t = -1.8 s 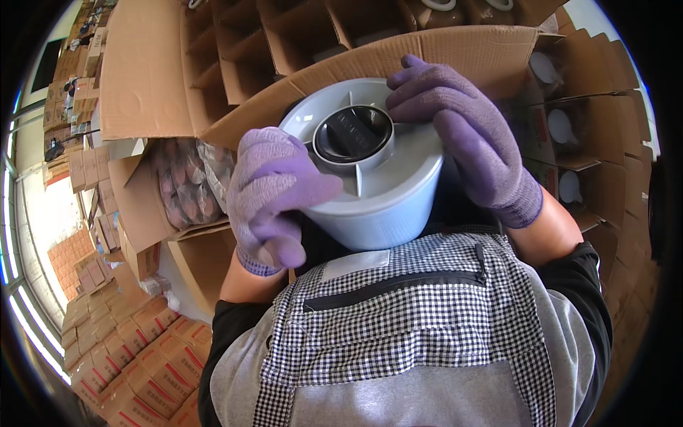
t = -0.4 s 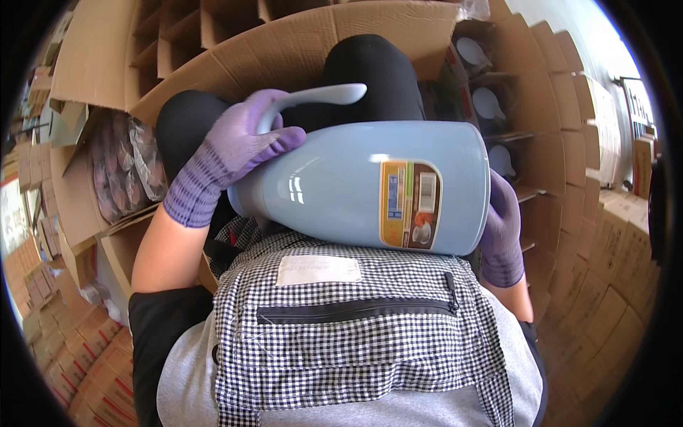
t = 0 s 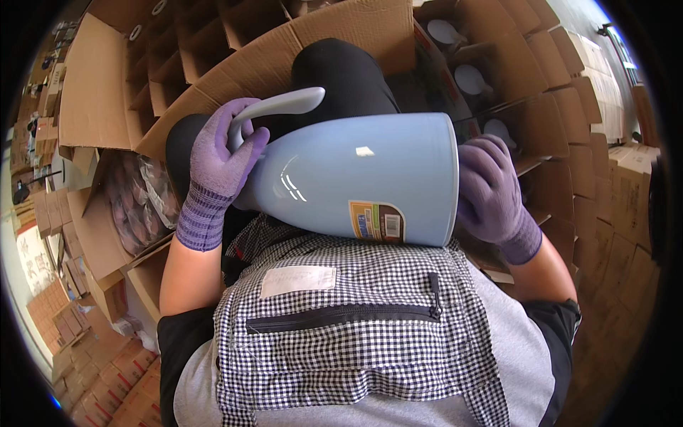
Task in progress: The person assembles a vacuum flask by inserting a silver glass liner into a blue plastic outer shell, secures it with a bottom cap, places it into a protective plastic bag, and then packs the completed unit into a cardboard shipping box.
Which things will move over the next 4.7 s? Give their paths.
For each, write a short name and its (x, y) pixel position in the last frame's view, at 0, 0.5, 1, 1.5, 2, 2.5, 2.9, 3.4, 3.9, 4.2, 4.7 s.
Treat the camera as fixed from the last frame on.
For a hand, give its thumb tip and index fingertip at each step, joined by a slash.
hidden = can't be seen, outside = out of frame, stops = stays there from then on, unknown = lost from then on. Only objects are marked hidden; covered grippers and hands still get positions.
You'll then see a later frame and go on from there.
blue vacuum flask: (350, 178) (337, 172) (330, 170) (263, 114) (259, 116) (255, 119) (255, 119) (255, 119) (255, 119) (252, 105) (234, 146)
clear plastic bag: (160, 192) (160, 192) (160, 192) (160, 192) (163, 205) (61, 119) hidden outside (222, 89) (226, 72) (215, 138)
left hand: (265, 132)/(256, 105) (251, 124)/(248, 104) (223, 159)/(220, 145) (268, 216)/(275, 195) (159, 211)/(164, 209) unknown
right hand: (447, 188)/(439, 162) (432, 184)/(427, 156) (408, 163)/(399, 145) (209, 114)/(210, 75) (223, 103)/(221, 60) (55, 182)/(61, 140) outside (245, 2)/outside (348, 158)/(311, 148) (315, 164)/(287, 150) (317, 204)/(313, 194)

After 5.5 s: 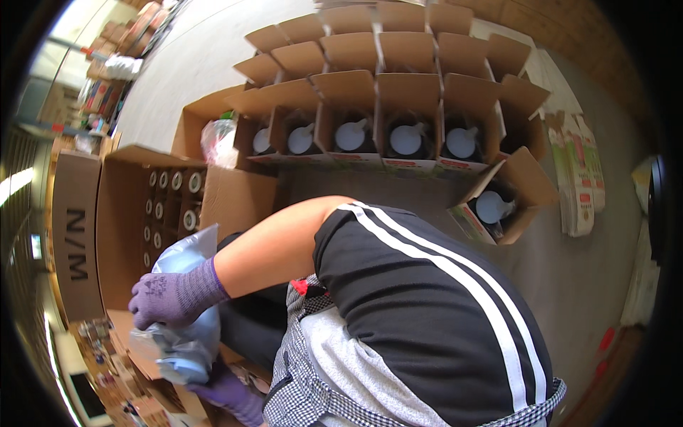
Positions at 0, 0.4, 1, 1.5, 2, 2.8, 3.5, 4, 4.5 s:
blue vacuum flask: (188, 310) (242, 90) (516, 111) (513, 145) hidden hidden hidden hidden hidden
clear plastic bag: (179, 304) (340, 79) (515, 117) (513, 147) hidden hidden hidden hidden hidden
large empty cardboard box: outside outside outside outside outside outside (390, 420) (422, 418) (441, 424)
left hand: (179, 388)/(177, 357) (146, 281)/(116, 209) (230, 230)/(226, 195) (253, 250)/(246, 223) (288, 302)/(274, 283) (287, 413)/(296, 409) (344, 412)/(351, 411) (418, 423)/(423, 422) (366, 416)/(370, 413)
right hand: (159, 326)/(151, 325) (311, 46)/(279, 17) (527, 94)/(524, 88) (516, 117)/(515, 111) (227, 329)/(211, 334) (245, 385)/(241, 392) (273, 334)/(264, 342) (278, 329)/(270, 339) (316, 363)/(309, 372)

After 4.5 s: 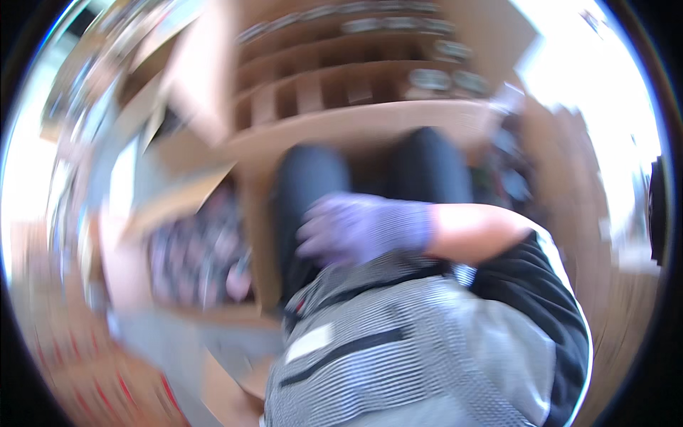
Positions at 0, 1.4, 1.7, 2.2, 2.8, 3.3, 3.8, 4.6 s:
large empty cardboard box: (237, 390) outside outside stops
small printed flask box: (466, 412) (466, 412) (489, 392) (522, 332) (533, 241) (541, 239) (517, 238) (517, 243)
left hand: (226, 286)/(229, 287) (395, 143)/(396, 139) (399, 150)/(401, 146) (410, 120)/(413, 113) (507, 235)/(503, 213) (477, 256)/(500, 250) (480, 229)/(497, 203) (478, 231)/(501, 221)
right hand: (331, 263)/(313, 252) outside (464, 404)/(456, 406) (493, 364)/(487, 361) (513, 263)/(515, 270) (541, 263)/(563, 253) (480, 261)/(501, 242) (489, 270)/(504, 246)

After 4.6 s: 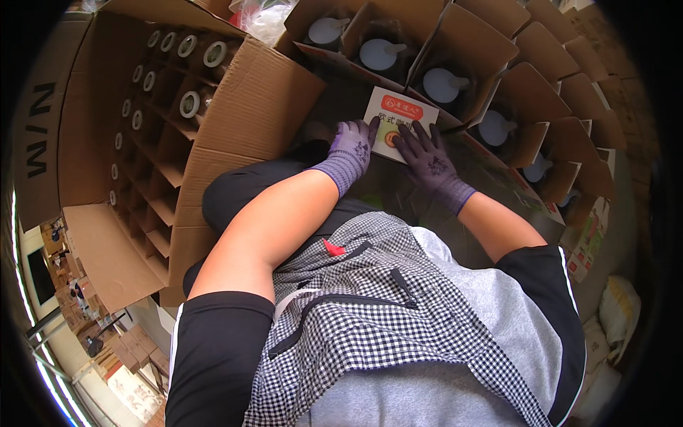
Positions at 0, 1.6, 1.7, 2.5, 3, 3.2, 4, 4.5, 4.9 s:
small printed flask box: (400, 125) (349, 112) (346, 108) (297, 83) stops
cardboard box of pink flask shells: hidden hidden hidden hidden (231, 380) (231, 380) (242, 380) (166, 355) (166, 355)
pink flask shell: hidden hidden hidden hidden (264, 374) (264, 374) (264, 374) (285, 370) outside
left hand: (364, 149)/(373, 117) (317, 115)/(315, 111) (314, 113)/(311, 108) (319, 166)/(313, 125) (225, 301)/(205, 292) (240, 337)/(235, 336) (305, 315)/(299, 317) (299, 345)/(293, 348) (238, 410)/(230, 398)
right hand: (407, 166)/(395, 137) (353, 128)/(385, 120) (350, 127)/(381, 119) (434, 153)/(440, 132) (361, 110)/(361, 114) (338, 104)/(342, 104) (268, 130)/(260, 114) (227, 158)/(213, 138) (244, 342)/(182, 320)

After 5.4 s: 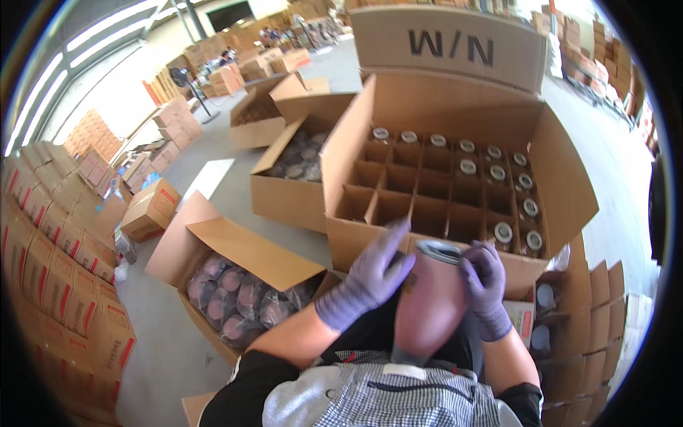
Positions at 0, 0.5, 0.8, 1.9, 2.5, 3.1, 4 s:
pink flask shell: (430, 302) (457, 238) (469, 248) hidden (445, 273) stops
grey bottom cap: (441, 252) (447, 255) (456, 253) (466, 237) (470, 194) (449, 194) (465, 194)
silver glass liner: (467, 168) (467, 168) (467, 168) (467, 168) (467, 168) (467, 168) (456, 146)
left hand: (410, 269)/(404, 239) (428, 241)/(444, 221) (462, 323)/(489, 263) (468, 300)/(494, 245) (442, 204)/(440, 199) (422, 189)/(418, 185) (453, 134)/(449, 123)
right hand: (454, 267)/(462, 265) (485, 254)/(465, 240) (489, 240)/(462, 235) (485, 222)/(456, 211) (452, 224)/(456, 198) (473, 226)/(458, 227) (483, 237)/(471, 224)

